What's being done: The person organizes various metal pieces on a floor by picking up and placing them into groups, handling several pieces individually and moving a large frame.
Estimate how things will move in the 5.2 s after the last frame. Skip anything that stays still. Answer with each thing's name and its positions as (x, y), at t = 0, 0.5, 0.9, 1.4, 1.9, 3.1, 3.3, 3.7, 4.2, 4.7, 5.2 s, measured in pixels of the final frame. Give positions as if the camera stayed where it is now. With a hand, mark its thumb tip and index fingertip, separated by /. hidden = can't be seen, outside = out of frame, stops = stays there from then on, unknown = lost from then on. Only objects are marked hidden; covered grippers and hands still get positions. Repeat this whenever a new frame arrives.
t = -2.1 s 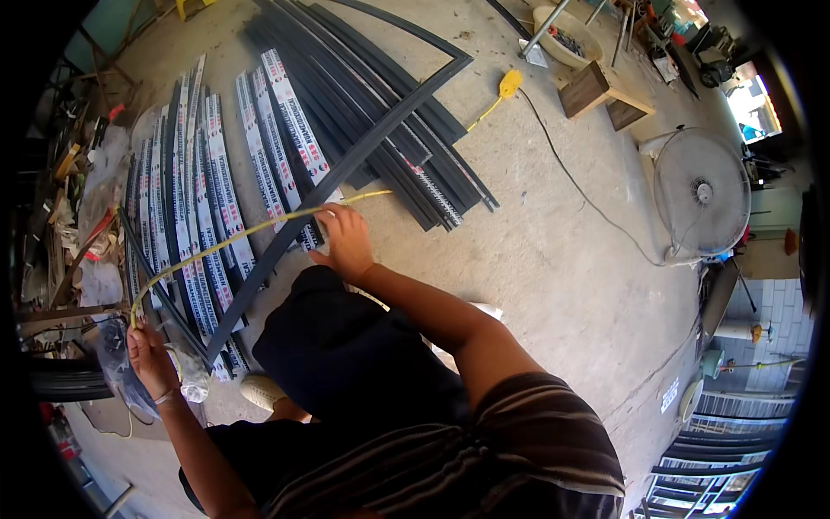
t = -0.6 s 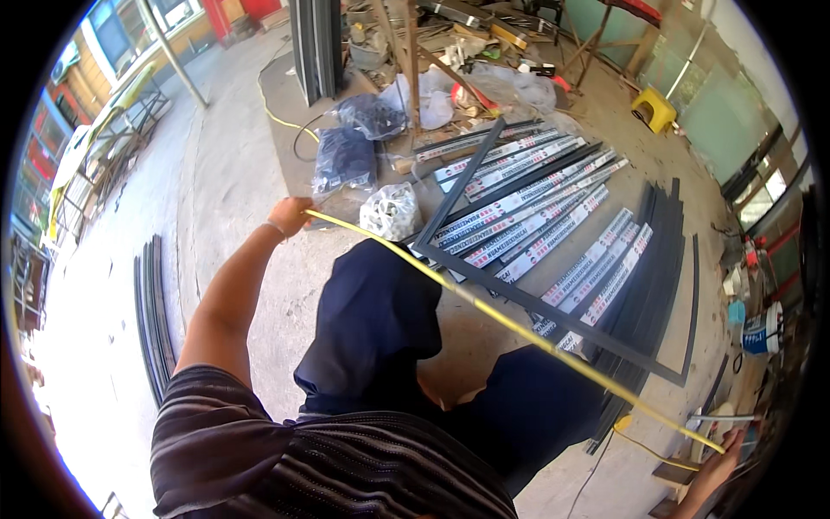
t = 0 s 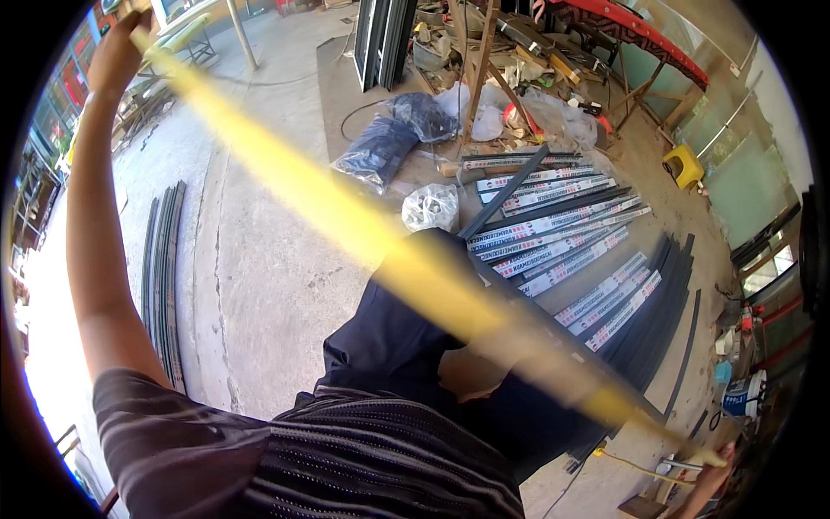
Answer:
yellow extension cord with socket: (389, 253) outside outside outside (391, 158) stops
large dark gray metal frame: (571, 340) (571, 340) (571, 340) (571, 340) (571, 340) (571, 340) (571, 340) (571, 340) (571, 340) (537, 355) (538, 350)

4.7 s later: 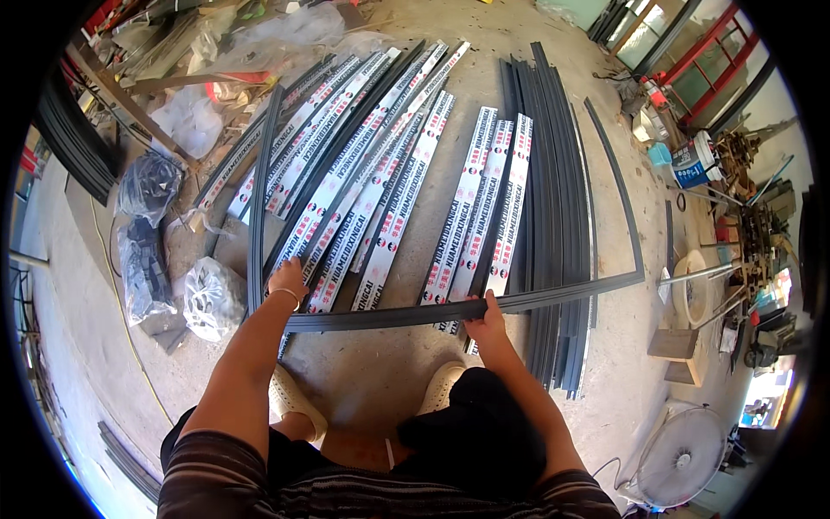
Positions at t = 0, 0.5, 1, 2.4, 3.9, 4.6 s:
large dark gray metal frame: (454, 311) (450, 311) (462, 326) (484, 381) (440, 416) (405, 401)
long dark gray metal bar: (337, 149) (331, 151) (385, 94) (165, 85) (456, 246) (404, 327)
left hand: (308, 287)/(297, 259) (314, 266)/(301, 253) (314, 234)/(312, 230) (165, 163)/(170, 116) (254, 387)/(253, 361) (245, 385)/(248, 371)
right hand: (490, 287)/(483, 292) (505, 284)/(499, 292) (528, 307)/(519, 319) (541, 385)/(533, 389) (665, 480)/(716, 499) (434, 419)/(437, 390)

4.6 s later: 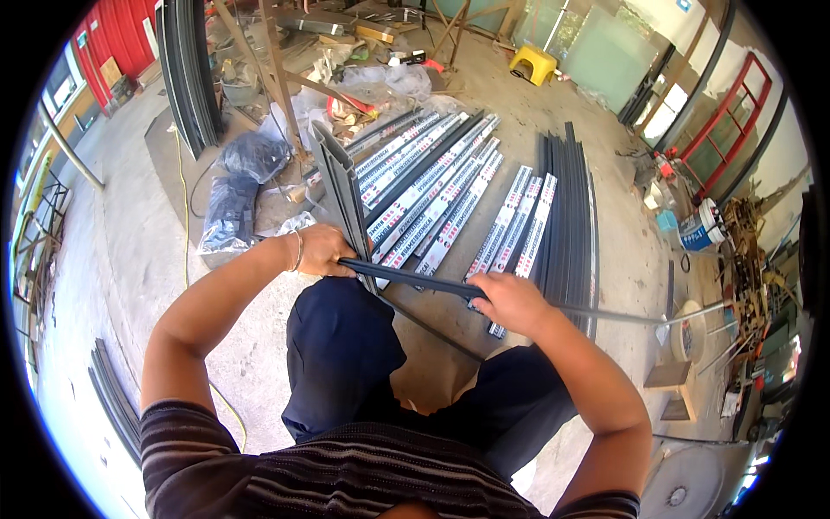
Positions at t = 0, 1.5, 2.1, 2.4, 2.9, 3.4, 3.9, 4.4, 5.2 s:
large dark gray metal frame: (441, 335) (411, 350) (396, 360) (399, 361) (401, 361) (405, 362) (416, 362) (425, 361) (439, 356)
long dark gray metal bar: (447, 287) (552, 221) (552, 222) (546, 218) (541, 219) (538, 217) (540, 222) (535, 214) (505, 202)
left hand: (342, 271)/(347, 263) (356, 167)/(365, 120) (365, 174)/(370, 130) (366, 173)/(371, 130) (361, 169)/(369, 139) (348, 134)/(374, 165) (336, 126)/(375, 163) (353, 120)/(386, 152) (324, 77)/(363, 122)
right hand: (474, 303)/(478, 283) (672, 366)/(693, 369) (668, 369)/(691, 372) (667, 364)/(687, 370) (663, 365)/(677, 370) (669, 366)/(685, 371) (665, 365)/(681, 369) (663, 353)/(683, 355) (649, 344)/(675, 342)

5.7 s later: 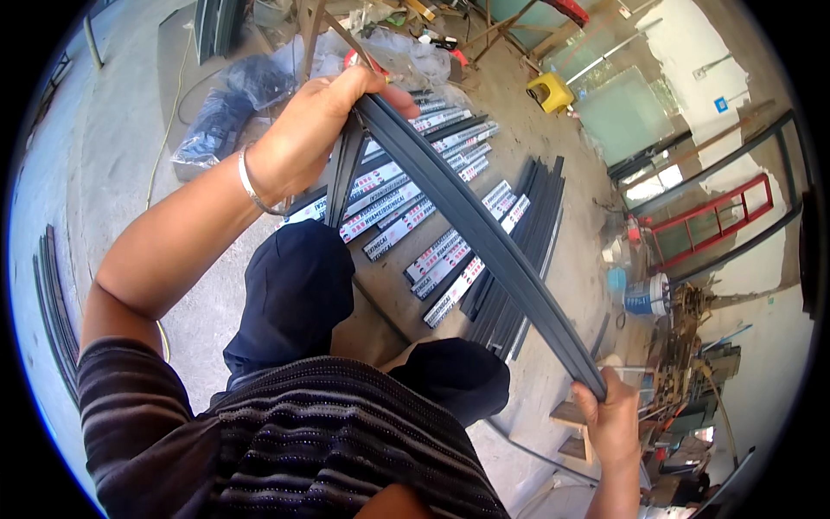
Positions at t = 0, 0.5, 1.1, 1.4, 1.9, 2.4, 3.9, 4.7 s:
large dark gray metal frame: (396, 331) (539, 459) (585, 456) (500, 400) (447, 375) (454, 377) (262, 248) (293, 279)
long dark gray metal bar: (482, 236) (606, 410) (618, 406) (574, 347) (577, 318) (705, 260) (331, 173) (428, 181)
left hand: (379, 69)/(406, 103) (410, 92)/(430, 42) (492, 221)/(521, 212) (491, 230)/(524, 211) (490, 229)/(518, 211) outside (90, 81)/(93, 65) (382, 179)/(411, 157)
right hand: (572, 386)/(597, 388) (555, 363)/(577, 359) (655, 489)/(656, 499) (607, 484)/(614, 498) (626, 451)/(626, 454) (678, 388)/(672, 393) (445, 242)/(458, 250) (462, 274)/(477, 273)

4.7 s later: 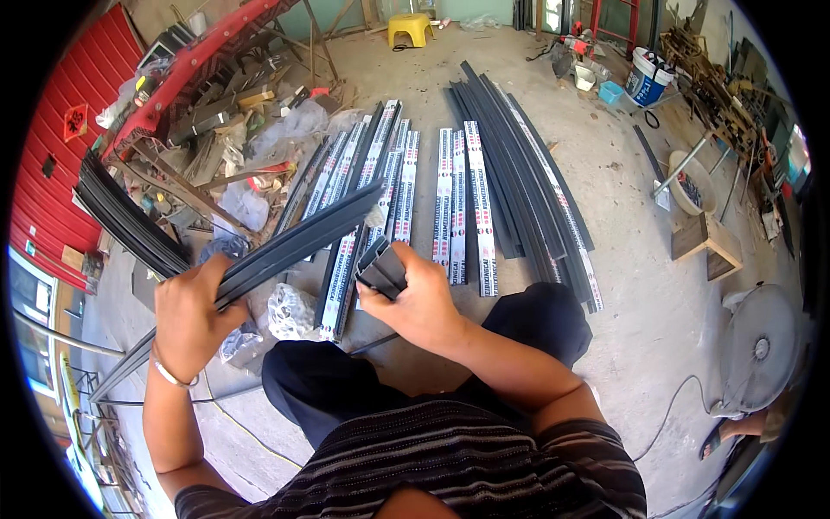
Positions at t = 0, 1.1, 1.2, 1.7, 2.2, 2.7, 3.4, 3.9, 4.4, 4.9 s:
large dark gray metal frame: (227, 398) (232, 376) (232, 375) (236, 362) (243, 362) (355, 329) (306, 374) (183, 414) (180, 426) (149, 420)
long dark gray metal bar: (259, 266) (287, 254) (287, 254) (290, 259) (293, 259) (313, 274) (152, 341) (184, 332) (160, 337) (109, 267)
left hand: (234, 298)/(227, 273) (319, 275)/(285, 265) (319, 273)/(284, 266) (318, 272)/(287, 264) (324, 285)/(289, 273) (337, 292)/(302, 277) (282, 297)/(244, 252) (45, 329)/(42, 325) (98, 360)/(94, 373) (66, 372)/(76, 375)
right hand: (365, 283)/(379, 268) (347, 282)/(370, 264) (345, 281)/(368, 263) (345, 274)/(364, 258) (351, 285)/(370, 267) (353, 285)/(377, 270) (249, 314)/(266, 229) (316, 287)/(326, 239) (301, 280)/(302, 235) (191, 223)/(188, 186)

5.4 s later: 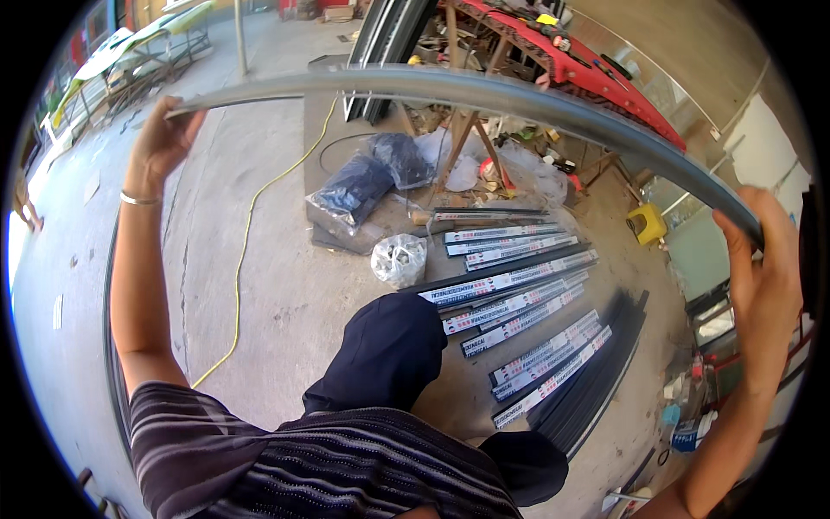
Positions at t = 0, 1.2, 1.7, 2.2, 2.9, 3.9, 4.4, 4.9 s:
large dark gray metal frame: (441, 93) (171, 255) (279, 172) (367, 129) (438, 128) (451, 164) (452, 180) (436, 161)
long dark gray metal bar: (467, 88) (257, 117) (371, 81) hidden hidden hidden hidden hidden
clear plastic bag of dark parts: (399, 160) (399, 160) (399, 160) (399, 160) (399, 160) (399, 160) (395, 162) (304, 164)
left hand: (170, 89)/(176, 92) (167, 282)/(164, 281) (155, 133)/(183, 97) unknown
right hand: (732, 210)/(745, 185) (343, 160)/(362, 144) (445, 201)/(463, 198) (451, 254)/(457, 252) (451, 278)/(457, 271) (608, 227)/(587, 230) (595, 216)/(580, 225) (554, 195)/(538, 201)

